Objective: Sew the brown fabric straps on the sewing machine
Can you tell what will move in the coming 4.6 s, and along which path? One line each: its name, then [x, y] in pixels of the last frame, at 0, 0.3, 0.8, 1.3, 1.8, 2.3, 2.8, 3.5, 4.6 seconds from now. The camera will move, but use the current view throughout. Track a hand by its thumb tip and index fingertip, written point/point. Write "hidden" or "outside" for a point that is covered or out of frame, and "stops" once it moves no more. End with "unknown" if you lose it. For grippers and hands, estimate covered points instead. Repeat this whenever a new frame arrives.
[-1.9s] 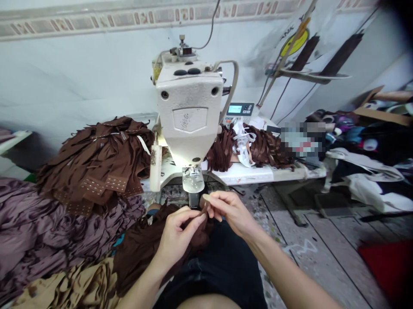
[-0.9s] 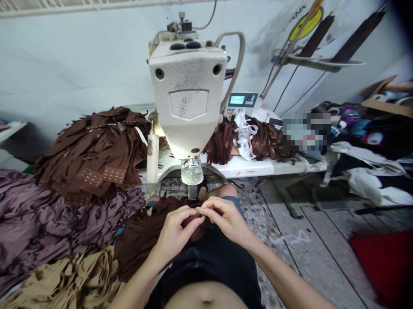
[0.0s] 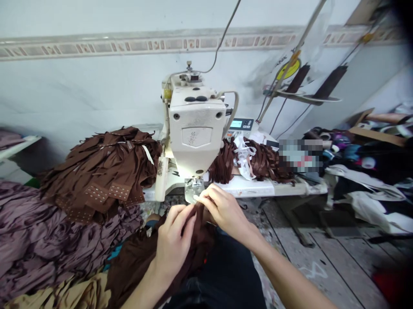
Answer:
brown fabric garment piece: [200, 230] [204, 228] [204, 224] [198, 224] [185, 234] [209, 243] [203, 257] [201, 237] [204, 220]
left hand: [193, 218]/[199, 208] [205, 218]/[206, 200] [206, 209]/[204, 191] [185, 211]/[187, 198] [158, 234]/[153, 236] [202, 244]/[197, 241] [198, 240]/[199, 237] [195, 215]/[203, 206] [192, 214]/[199, 201]
right hand: [201, 198]/[202, 206] [197, 190]/[202, 196] [210, 202]/[201, 208] [213, 206]/[218, 219] [215, 208]/[218, 218] [229, 240]/[220, 223] [207, 246]/[212, 246] [203, 196]/[207, 204] [225, 197]/[223, 205]

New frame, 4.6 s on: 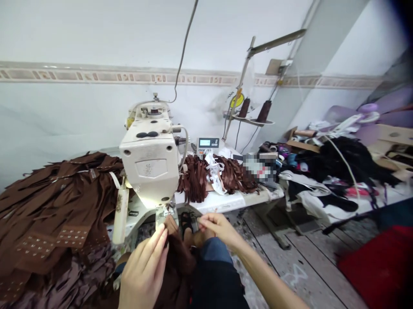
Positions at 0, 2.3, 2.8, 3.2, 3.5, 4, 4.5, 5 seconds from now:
brown fabric garment piece: [177, 253] [168, 264] [174, 251] [174, 255] [177, 265] [176, 267] [180, 266] [177, 262]
thin brown fabric strap: hidden [205, 287] [196, 253] [188, 261] [178, 262] [172, 229] [176, 226] [171, 228]
left hand: [162, 249]/[168, 231] [216, 296]/[216, 280] [182, 277]/[190, 259] [185, 240]/[176, 225] [174, 243]/[174, 229] [170, 243]/[175, 231] [172, 237]/[178, 223] [170, 234]/[172, 220]
right hand: [198, 219]/[199, 228] [211, 299]/[207, 298] [194, 236]/[201, 242] [183, 281]/[188, 285] [177, 293]/[183, 301] [166, 218]/[173, 219] [182, 231]/[181, 238] [176, 224]/[180, 223]

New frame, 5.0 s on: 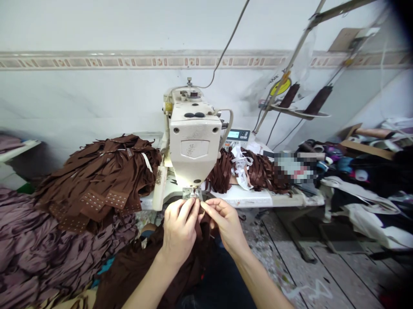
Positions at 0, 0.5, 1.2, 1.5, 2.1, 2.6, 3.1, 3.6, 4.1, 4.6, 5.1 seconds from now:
brown fabric garment piece: [200, 239] [191, 239] [191, 244] [193, 254] [199, 243] [201, 234] [192, 233] [195, 230] [195, 272] [203, 279] [199, 262]
thin brown fabric strap: [197, 208] [192, 222] [197, 218] [201, 229] [201, 192] [203, 186] [204, 191] [207, 206] [208, 257] [208, 250] [207, 241]
left hand: [196, 213]/[199, 201] [183, 219]/[181, 203] [193, 235]/[191, 215] [196, 236]/[201, 236] [197, 228]/[201, 211] [199, 217]/[201, 198] [177, 232]/[180, 215] [158, 223]/[160, 220] [184, 240]/[188, 227] [210, 266]/[217, 265] [200, 251]/[205, 252]
right hand: [203, 205]/[205, 206] [204, 219]/[202, 233] [204, 215]/[203, 213] [203, 227]/[204, 225] [200, 189]/[200, 190] [199, 182]/[196, 180] [208, 191]/[205, 197] [203, 221]/[211, 234] [210, 256]/[211, 258] [205, 241]/[206, 258] [209, 226]/[210, 240]

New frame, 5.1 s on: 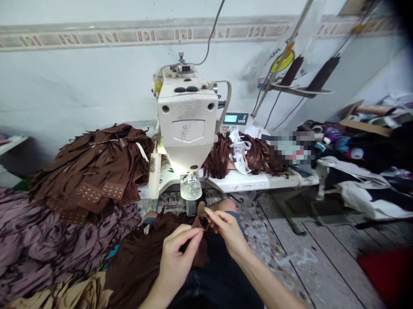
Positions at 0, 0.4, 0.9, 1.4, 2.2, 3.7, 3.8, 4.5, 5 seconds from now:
brown fabric garment piece: [200, 244] [202, 249] [203, 246] [197, 226] [203, 227] [192, 216] [191, 215] [176, 245] hidden
thin brown fabric strap: [206, 225] [211, 223] [210, 218] [203, 182] [202, 187] hidden hidden hidden hidden
left hand: [200, 235]/[205, 236] [204, 241]/[209, 241] [202, 238]/[208, 238] [196, 211]/[202, 202] [202, 213]/[207, 199] [172, 215]/[176, 207] [174, 226]/[177, 225] [201, 255]/[201, 256] [181, 226]/[185, 222]
right hand: [209, 211]/[210, 224] [218, 213]/[216, 215] [206, 218]/[214, 232] [198, 186]/[198, 192] [210, 195]/[196, 188] [221, 187]/[214, 195] [221, 187]/[212, 196] [226, 213]/[227, 212] [201, 241]/[196, 237]

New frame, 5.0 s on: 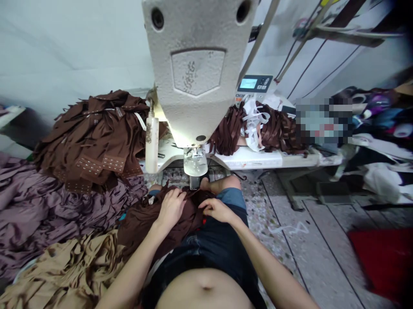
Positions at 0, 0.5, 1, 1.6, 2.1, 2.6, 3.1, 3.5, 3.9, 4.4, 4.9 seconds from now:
brown fabric garment piece: [191, 211] [193, 215] [198, 221] [211, 224] [197, 231] [197, 232] [194, 230] [191, 227] [195, 230] [201, 206] [206, 199]
left hand: [183, 199]/[187, 195] [180, 210]/[186, 206] [204, 200]/[204, 213] [218, 202]/[220, 204] [209, 212]/[214, 213] [207, 213]/[213, 212] [207, 215]/[210, 220] [208, 210]/[212, 214] [209, 212]/[213, 215] [200, 189]/[202, 172] [209, 187]/[207, 169]
right hand: [202, 213]/[197, 209] [217, 221]/[216, 225] [216, 232]/[218, 225] [218, 198]/[216, 191] [207, 197]/[212, 206] [208, 208]/[204, 206] [207, 210]/[207, 214] [202, 204]/[208, 208] [202, 208]/[210, 212] [193, 162]/[202, 169] [195, 162]/[205, 158]

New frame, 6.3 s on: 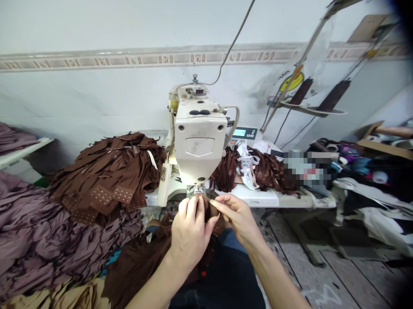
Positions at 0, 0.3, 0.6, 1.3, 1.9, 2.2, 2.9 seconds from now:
brown fabric garment piece: [208, 225] [209, 224] [198, 222] [181, 237] [196, 254] [202, 250] [201, 239]
left hand: [213, 215]/[204, 199] [212, 216]/[205, 198] [180, 218]/[184, 210] [150, 219]/[149, 219] [213, 251]/[208, 260] [202, 235]/[204, 242] [202, 225]/[209, 209]
right hand: [215, 202]/[217, 203] [216, 204]/[216, 205] [222, 206]/[222, 213] [215, 211]/[216, 215] [203, 243]/[204, 240] [209, 222]/[212, 226] [206, 192]/[212, 191]

